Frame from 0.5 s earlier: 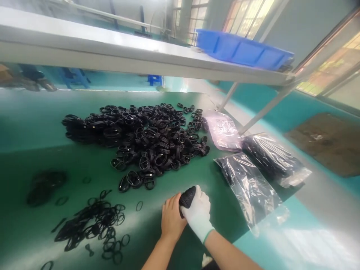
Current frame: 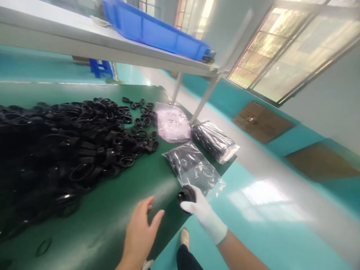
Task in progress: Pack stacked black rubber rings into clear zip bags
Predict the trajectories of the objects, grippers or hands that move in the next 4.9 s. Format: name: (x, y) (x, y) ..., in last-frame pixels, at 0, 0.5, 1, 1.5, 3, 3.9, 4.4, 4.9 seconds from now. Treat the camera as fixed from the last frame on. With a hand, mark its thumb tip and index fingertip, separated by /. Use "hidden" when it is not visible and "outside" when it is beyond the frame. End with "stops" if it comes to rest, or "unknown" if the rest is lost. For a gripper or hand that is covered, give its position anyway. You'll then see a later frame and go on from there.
stack of black rubber rings: (186, 197) (237, 208) (248, 183) (225, 186) (202, 164) hidden hidden hidden
clear zip bag partly filled with black rings: (192, 169) (196, 170) (198, 172) (202, 167) (196, 171) (199, 175) stops
left hand: (160, 212)/(155, 198) (210, 196)/(210, 197) (211, 199)/(210, 201) (211, 185)/(211, 188) (202, 167)/(207, 163) (192, 182)/(190, 192) (204, 192)/(203, 200) (219, 188)/(212, 178)
right hand: (183, 205)/(187, 188) (241, 214)/(231, 193) (257, 186)/(237, 172) (232, 186)/(215, 178) (203, 167)/(208, 156) (205, 183)/(203, 175) (212, 189)/(206, 184) (222, 186)/(214, 179)

